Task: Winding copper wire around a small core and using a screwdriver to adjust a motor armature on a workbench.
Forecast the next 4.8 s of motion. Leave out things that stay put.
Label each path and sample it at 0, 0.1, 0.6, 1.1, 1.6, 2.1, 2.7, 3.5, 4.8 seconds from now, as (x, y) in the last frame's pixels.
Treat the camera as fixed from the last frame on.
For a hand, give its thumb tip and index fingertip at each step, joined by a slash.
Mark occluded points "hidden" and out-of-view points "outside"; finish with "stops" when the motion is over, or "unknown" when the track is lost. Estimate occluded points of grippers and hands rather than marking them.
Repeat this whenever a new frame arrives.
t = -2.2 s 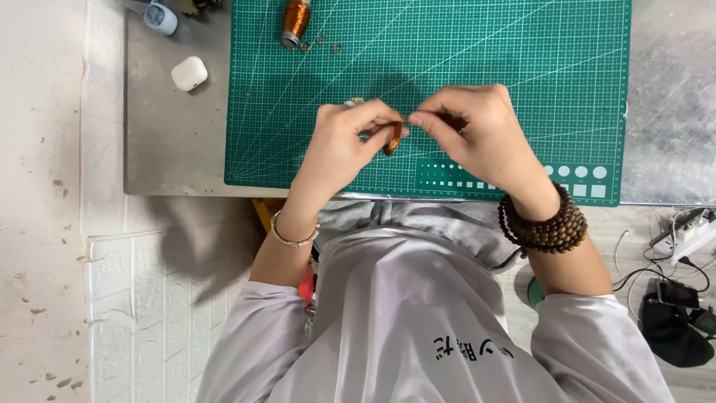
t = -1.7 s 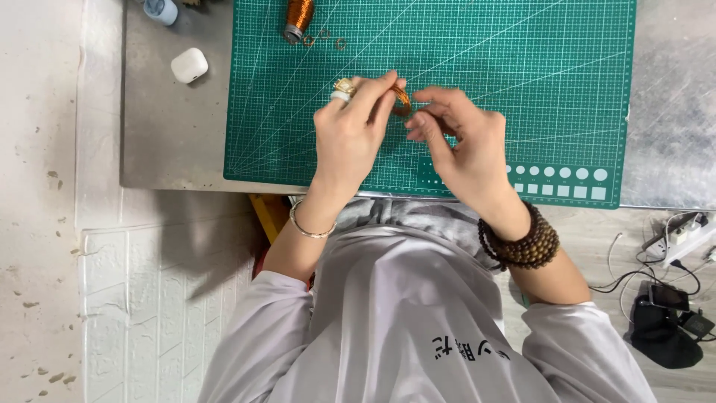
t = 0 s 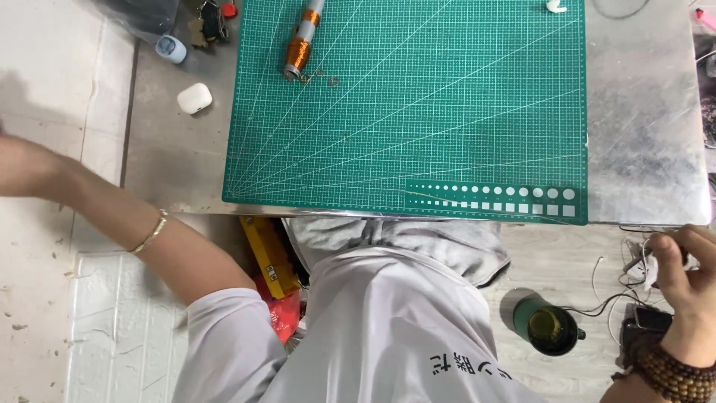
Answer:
copper wire coil: hidden (29, 86) (364, 148) (377, 161) (387, 160) (382, 149) (381, 168) (370, 142) (402, 167)
left hand: outside (8, 94)/(2, 77) (350, 122)/(362, 122) (383, 137)/(390, 133) (383, 142)/(395, 137) (375, 133)/(385, 124) (380, 147)/(397, 144) (358, 120)/(379, 108) (393, 171)/(392, 178)
right hand: (652, 240)/(649, 252) (632, 214)/(627, 222) (396, 198)/(404, 133) (387, 181)/(377, 184) (385, 198)/(371, 210) (383, 198)/(371, 207) (407, 135)/(414, 154) (375, 188)/(365, 195) (406, 176)/(405, 171)

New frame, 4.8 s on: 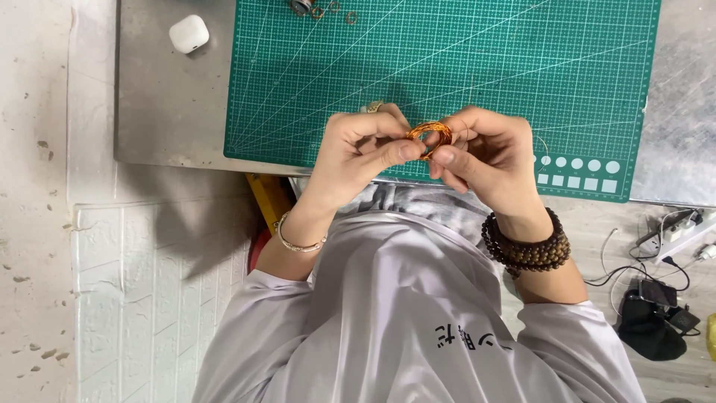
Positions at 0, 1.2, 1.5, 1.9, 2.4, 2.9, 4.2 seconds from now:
copper wire coil: (431, 141) (445, 153) (441, 145) (441, 145) (444, 147) (442, 146) (436, 140)
left hand: (421, 147)/(418, 154) (433, 165)/(430, 167) (431, 160)/(429, 164) (428, 141)/(430, 160) (426, 143)/(430, 164) (430, 150)/(432, 155) (419, 134)/(416, 154)
right hand: (435, 151)/(434, 145) (434, 156)/(450, 163) (436, 141)/(448, 147) (453, 149)/(448, 158) (460, 148)/(459, 159) (452, 151)/(450, 161) (452, 158)/(425, 145)

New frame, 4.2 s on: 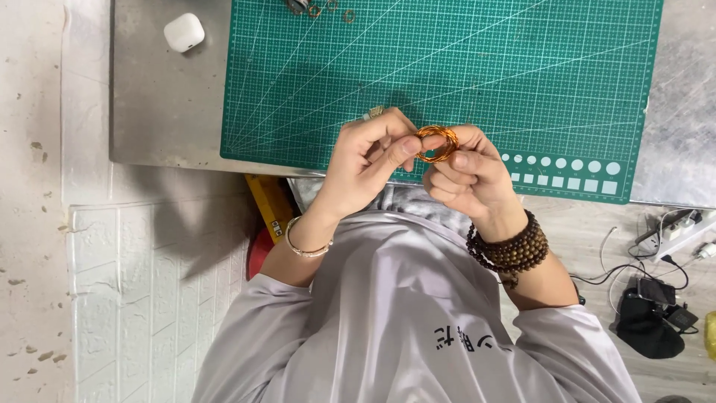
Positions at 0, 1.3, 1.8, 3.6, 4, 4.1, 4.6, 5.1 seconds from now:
copper wire coil: (435, 143) (436, 151) (416, 130) (404, 123) (395, 121) (391, 133) (397, 133) (390, 72)
motor armature with grey ribbed core and pointed shaft: hidden hidden hidden hidden outside (491, 16) (494, 1) (494, 1)
left hand: (417, 137)/(415, 157) (417, 146)/(432, 160) (395, 120)/(415, 133) (399, 129)/(411, 123) (390, 135)/(402, 130) (385, 141)/(397, 139) (392, 145)/(402, 137) (390, 93)/(397, 72)
right hand: (451, 161)/(424, 147) (440, 159)/(443, 166) (432, 140)/(429, 144) unknown

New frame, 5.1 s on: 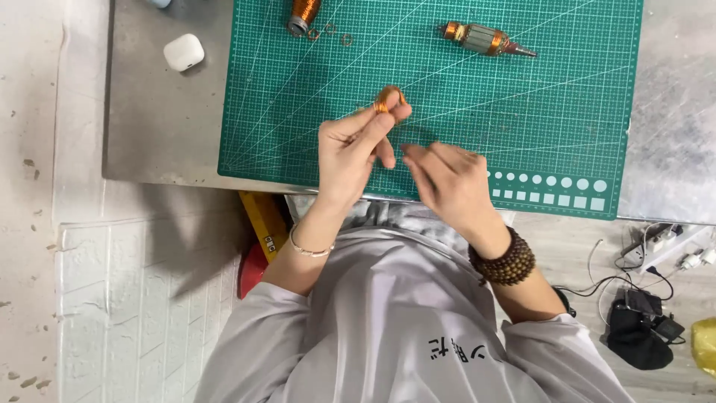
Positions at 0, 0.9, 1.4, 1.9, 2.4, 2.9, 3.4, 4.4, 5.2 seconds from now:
copper wire coil: (390, 101) (402, 126) (394, 116) (363, 102) (394, 143) (398, 166) (407, 167) (417, 173) (413, 130)
left hand: (390, 120)/(397, 101) (402, 148)/(409, 136) (391, 146)/(399, 126) (372, 134)/(376, 118) (389, 167)/(403, 163) (392, 186)/(405, 179) (403, 184)/(410, 189) (406, 186)/(425, 168) (402, 157)/(419, 137)
right hand: (407, 154)/(402, 150) (437, 153)/(428, 152) (422, 166)/(418, 163) (414, 162)/(407, 160) (425, 152)/(420, 156) (426, 158)/(414, 157) (435, 157)/(427, 160) (441, 151)/(434, 152) (438, 173)/(435, 168)

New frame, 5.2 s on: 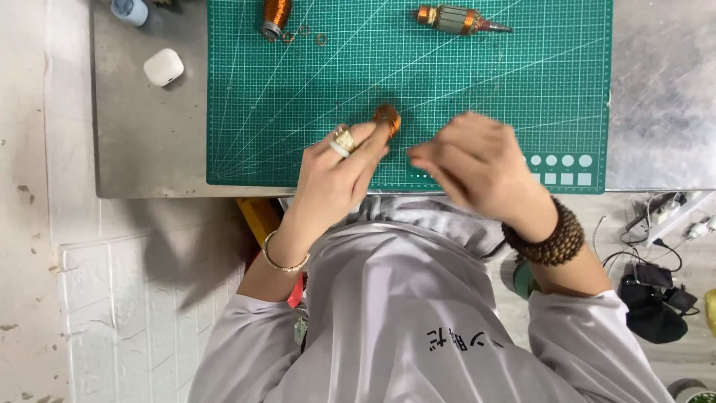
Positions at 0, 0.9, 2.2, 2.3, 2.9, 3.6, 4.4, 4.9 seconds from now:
copper wire coil: (387, 120) (386, 130) (371, 79) (393, 116) (395, 148) (386, 135) (353, 70) (347, 66)
left hand: (380, 148)/(393, 126) (381, 155)/(392, 134) (379, 122)/(385, 85) (389, 133)/(397, 117) (389, 145)/(403, 145) (374, 155)/(389, 143) (361, 116)/(362, 72) (350, 106)/(356, 75)
right hand: (415, 159)/(413, 156) (407, 160)/(399, 156) (408, 132)/(402, 139) (418, 127)/(411, 132) (421, 119)/(414, 127) (411, 117)/(404, 124) (399, 117)/(393, 117) (392, 109)/(390, 113)

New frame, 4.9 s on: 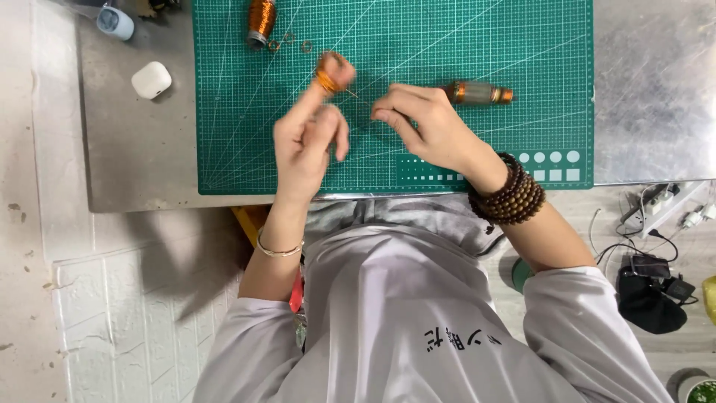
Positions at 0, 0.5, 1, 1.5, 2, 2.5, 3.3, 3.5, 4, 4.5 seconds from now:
copper wire coil: (331, 72) (340, 72) (330, 57) (329, 55) (365, 98) (370, 109) (340, 31) (376, 112) (375, 96) (353, 88)
left hand: (336, 111)/(340, 80) (347, 114)/(349, 72) (348, 109)/(332, 57) (345, 104)/(333, 53) (353, 114)/(374, 95) (362, 119)/(376, 117) (355, 84)/(342, 39) (370, 112)/(379, 108) (376, 98)/(376, 104) (338, 72)/(358, 89)
right hand: (378, 113)/(376, 116) (381, 97)/(379, 101) (380, 103)/(377, 106) (380, 98)/(376, 105) (382, 92)/(381, 104) (382, 96)/(384, 104) (383, 87)/(378, 94) (389, 80)/(383, 88) (386, 88)/(383, 94) (380, 103)/(384, 98)

